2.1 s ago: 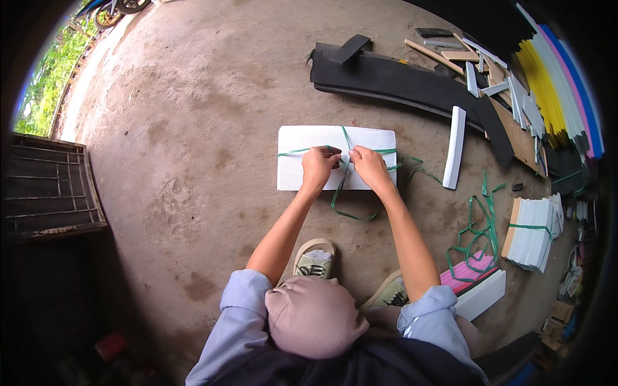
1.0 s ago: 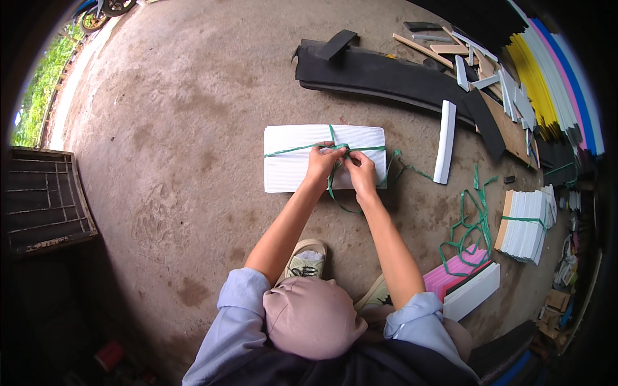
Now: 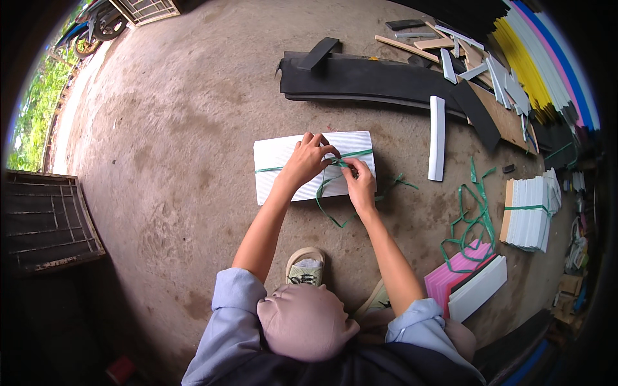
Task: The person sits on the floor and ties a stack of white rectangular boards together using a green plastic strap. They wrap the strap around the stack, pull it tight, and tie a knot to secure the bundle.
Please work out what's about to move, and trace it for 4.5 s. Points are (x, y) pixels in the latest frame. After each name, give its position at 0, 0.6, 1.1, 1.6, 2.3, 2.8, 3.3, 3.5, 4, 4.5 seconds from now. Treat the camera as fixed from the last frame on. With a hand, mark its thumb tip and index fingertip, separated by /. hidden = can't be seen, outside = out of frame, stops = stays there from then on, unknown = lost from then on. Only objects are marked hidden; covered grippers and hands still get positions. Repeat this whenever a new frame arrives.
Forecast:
green plastic strap: (335, 161) (321, 162) (317, 164) (323, 167) (313, 163) (312, 164) (314, 159) (316, 160) stops
left hand: (331, 162)/(333, 155) (277, 88)/(287, 106) (190, 195)/(176, 193) (321, 177)/(311, 165) (305, 157)/(311, 172) (314, 164)/(310, 179) (309, 164)/(306, 161) (311, 163)/(307, 159) (309, 162)/(306, 160) (314, 158)/(312, 155)
right hand: (343, 168)/(345, 162) (333, 173)/(338, 174) (332, 172)/(337, 174) (337, 176)/(344, 177) (331, 116)/(332, 103) (320, 165)/(318, 162) (320, 159)/(320, 154) (319, 159)/(318, 155) (319, 157)/(320, 151) (318, 164)/(318, 146)

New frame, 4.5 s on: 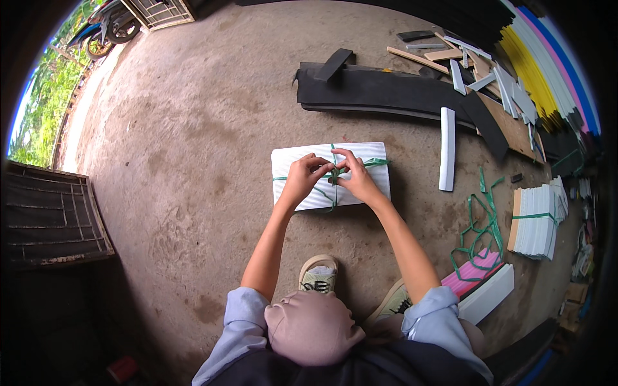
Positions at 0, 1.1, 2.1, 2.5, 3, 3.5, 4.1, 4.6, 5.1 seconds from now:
small dark cutter: hidden hidden (290, 149) (292, 147) (336, 167) hidden hidden hidden hidden
left hand: (331, 167)/(329, 165) (333, 161)/(327, 164) (294, 146)/(287, 150) (295, 142)/(289, 148) (334, 170)/(334, 169) (320, 175)/(329, 186) (326, 173)/(323, 173) (319, 166)/(320, 168) (311, 161)/(301, 163)
right hand: (334, 174)/(335, 156) (344, 171)/(346, 160) (355, 195)/(357, 207) (351, 196)/(353, 204) (359, 195)/(361, 190) (335, 180)/(330, 170) (333, 172)/(333, 161) (427, 144)/(424, 149) (345, 169)/(345, 173)

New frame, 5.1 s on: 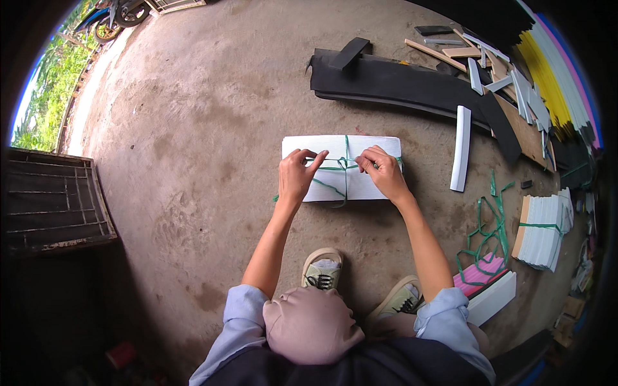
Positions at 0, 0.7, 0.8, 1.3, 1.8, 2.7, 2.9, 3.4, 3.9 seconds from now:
stack of white boards: (342, 169) (342, 169) (342, 169) (342, 169) (344, 169) (413, 142) (413, 143) (452, 132) (452, 132)
green plastic strap: (345, 166) (348, 165) (348, 163) (348, 165) (348, 168) (421, 141) (420, 142) (465, 131) (465, 131)
small dark cutter: hidden hidden hidden (300, 164) (337, 153) (404, 136) (403, 142) (452, 169) (585, 201)
left hand: (324, 152)/(314, 153) (299, 141)/(292, 156) (298, 143)/(291, 157) (305, 153)/(302, 162) (339, 178)/(328, 169) (415, 142)/(402, 138) (410, 146)/(401, 140) (463, 199)/(455, 167) (590, 216)/(579, 207)
right hand: (359, 162)/(358, 166) (370, 156)/(373, 172) (373, 158)/(375, 171) (381, 153)/(382, 169) (355, 175)/(356, 159) (424, 147)/(423, 140) (421, 148)/(421, 141) (499, 225)/(500, 220) (540, 330)/(540, 327)

